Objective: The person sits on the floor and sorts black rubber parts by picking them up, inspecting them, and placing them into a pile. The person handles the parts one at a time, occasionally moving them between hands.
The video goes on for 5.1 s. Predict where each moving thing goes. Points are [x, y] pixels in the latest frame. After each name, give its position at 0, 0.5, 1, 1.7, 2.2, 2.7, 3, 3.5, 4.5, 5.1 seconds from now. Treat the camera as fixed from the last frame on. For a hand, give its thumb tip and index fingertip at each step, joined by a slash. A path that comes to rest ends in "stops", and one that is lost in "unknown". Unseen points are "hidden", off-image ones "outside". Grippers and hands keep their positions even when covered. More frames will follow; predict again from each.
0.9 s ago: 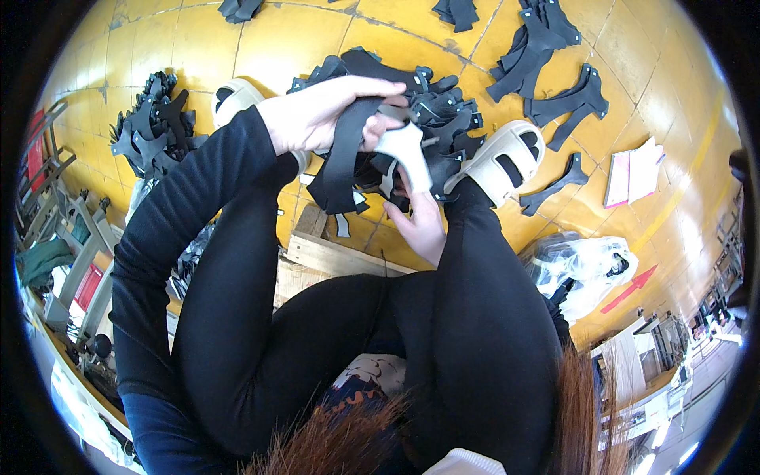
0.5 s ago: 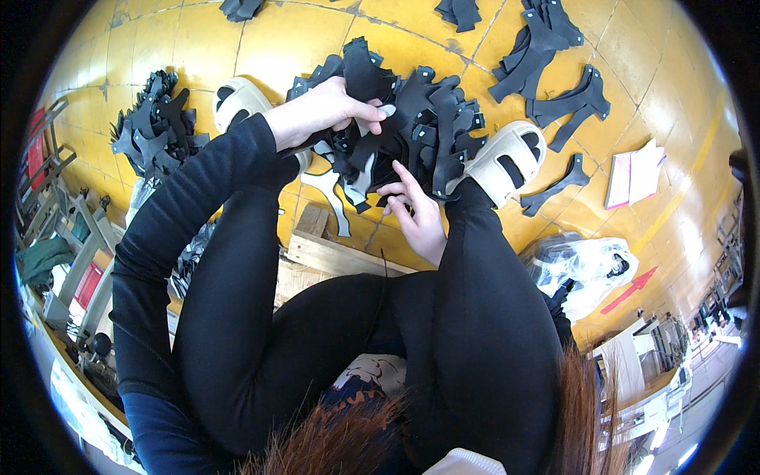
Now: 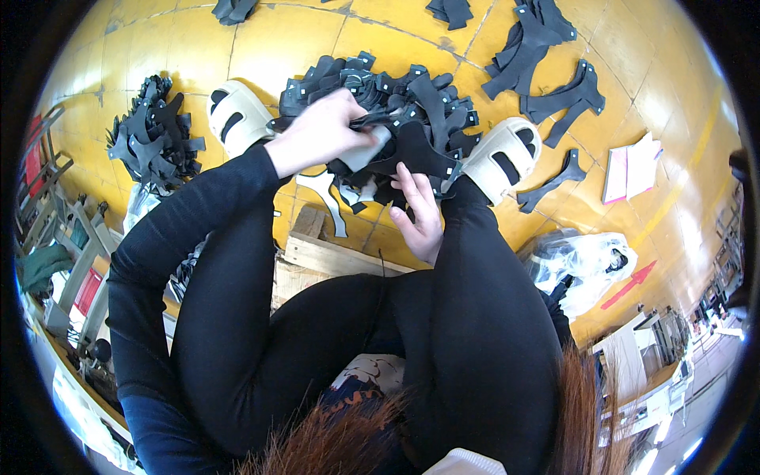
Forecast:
stack of black rubber parts: [366, 133] [322, 65] [318, 82] [284, 76] [274, 54] [289, 62] [295, 63] [347, 50] [376, 88] [282, 161]
Y-shaped black rubber part with white underside: [321, 185] [321, 185] [321, 185] [330, 187] [342, 142] [402, 111] [408, 105] hidden hidden hidden
left hand: [371, 137]/[366, 123] [343, 88]/[348, 103] [329, 90]/[325, 92] [302, 95]/[304, 97] [291, 73]/[293, 79] [303, 81]/[306, 87] [312, 85]/[312, 91] [393, 69]/[374, 106] [411, 52]/[405, 91] [332, 134]/[325, 142]
right hand: [390, 211]/[399, 164] [396, 199]/[401, 158] [373, 219]/[366, 208] [358, 226]/[354, 220] [373, 192]/[380, 194] [380, 185]/[394, 147] [440, 230]/[445, 213] [514, 140]/[508, 123] [516, 130]/[511, 114] [405, 105]/[404, 88]

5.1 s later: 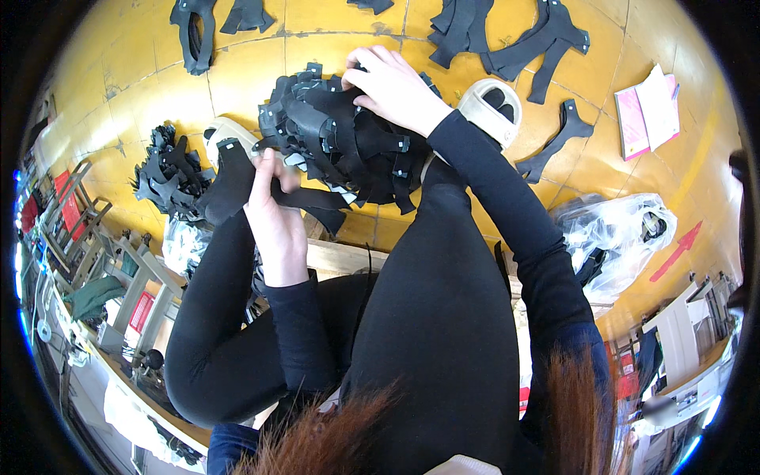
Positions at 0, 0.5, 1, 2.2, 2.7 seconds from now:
stack of black rubber parts: [235, 184] [268, 157] [240, 184] [254, 187] [236, 211]
black rubber part with small label: [344, 101] [300, 150] [245, 180] hidden hidden
left hand: [272, 152]/[269, 160] [318, 147]/[308, 130] [270, 148]/[276, 146] [261, 158]/[283, 148] [243, 168]/[252, 173]
right hand: [357, 101]/[348, 86] [311, 137]/[305, 132] [408, 76]/[407, 58] [367, 110]/[356, 103] [424, 86]/[418, 69]

